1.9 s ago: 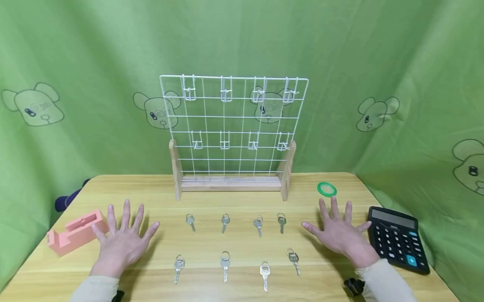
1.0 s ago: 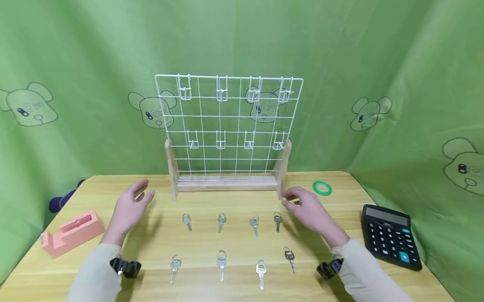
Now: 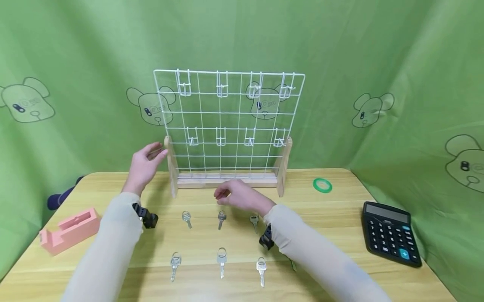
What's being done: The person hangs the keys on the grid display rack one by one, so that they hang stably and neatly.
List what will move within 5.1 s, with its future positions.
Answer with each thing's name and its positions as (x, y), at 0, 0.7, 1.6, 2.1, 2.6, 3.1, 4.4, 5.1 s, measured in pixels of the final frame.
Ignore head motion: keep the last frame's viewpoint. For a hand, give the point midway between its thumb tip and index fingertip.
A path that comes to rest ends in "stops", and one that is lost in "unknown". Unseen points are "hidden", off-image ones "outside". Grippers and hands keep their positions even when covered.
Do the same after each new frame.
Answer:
silver key with ring: (187, 219) (187, 219) (186, 218) (186, 221) (185, 216) (186, 209) (193, 178) (190, 161)
right hand: (228, 199) (202, 209) (198, 209) (200, 210) (198, 206) (198, 200) (204, 172) (202, 151)

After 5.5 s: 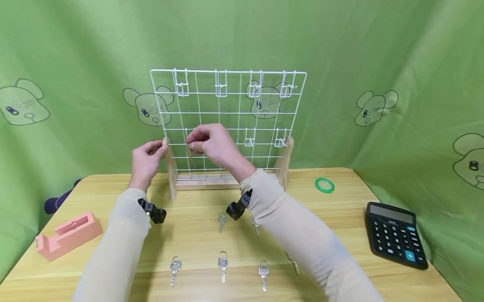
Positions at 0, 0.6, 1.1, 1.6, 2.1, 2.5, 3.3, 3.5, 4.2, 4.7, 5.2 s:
silver key with ring: (191, 154) (190, 142) (189, 134) (183, 118) (179, 100) (180, 96) stops
right hand: (201, 145) (202, 135) (202, 124) (196, 108) (193, 93) (195, 85) (198, 101) (202, 116) (224, 159) (234, 179) (235, 195)

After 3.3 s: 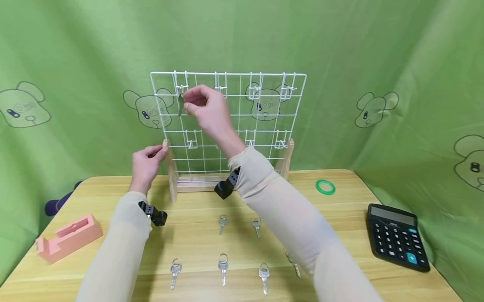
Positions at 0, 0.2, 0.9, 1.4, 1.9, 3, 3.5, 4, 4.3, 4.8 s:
right hand: (198, 103) (202, 118) (224, 160) (234, 181) (235, 197) (237, 213) (238, 213) (236, 213) (235, 209) (234, 205)

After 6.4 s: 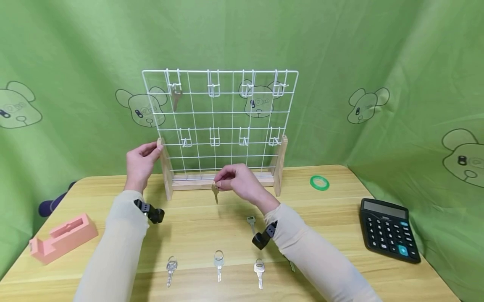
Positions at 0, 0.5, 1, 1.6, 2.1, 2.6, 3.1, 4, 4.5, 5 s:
silver key with ring: (216, 191) (216, 178) (219, 166) (220, 150) (220, 142) (218, 131) (218, 120) (217, 103) (214, 99) (213, 99)
right hand: (229, 183) (229, 169) (232, 155) (234, 140) (234, 132) (233, 121) (232, 110) (231, 90) (228, 88) (231, 101)

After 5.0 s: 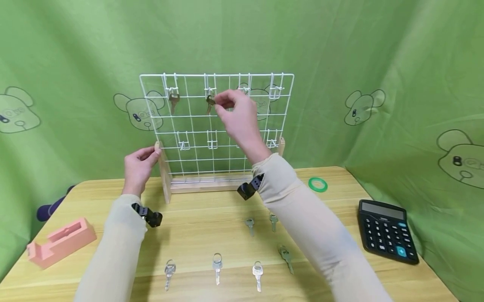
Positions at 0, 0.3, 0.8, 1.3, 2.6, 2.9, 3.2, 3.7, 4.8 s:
silver key with ring: (250, 224) (250, 224) (250, 224) (250, 224) (250, 224) (250, 224) (250, 224) (250, 225) (246, 211)
right hand: (228, 104) (237, 120) (248, 148) (257, 170) (266, 209) (266, 214) (264, 215) (264, 214) (259, 204)

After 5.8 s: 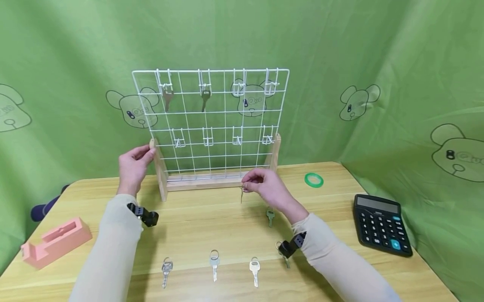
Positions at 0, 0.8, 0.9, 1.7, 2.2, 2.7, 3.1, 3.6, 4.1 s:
silver key with ring: (242, 191) (243, 173) (243, 171) (244, 154) (244, 143) (244, 123) (242, 114) (241, 100) (244, 97)
right hand: (255, 182) (257, 164) (258, 162) (257, 146) (257, 135) (258, 115) (258, 103) (257, 91) (257, 87)

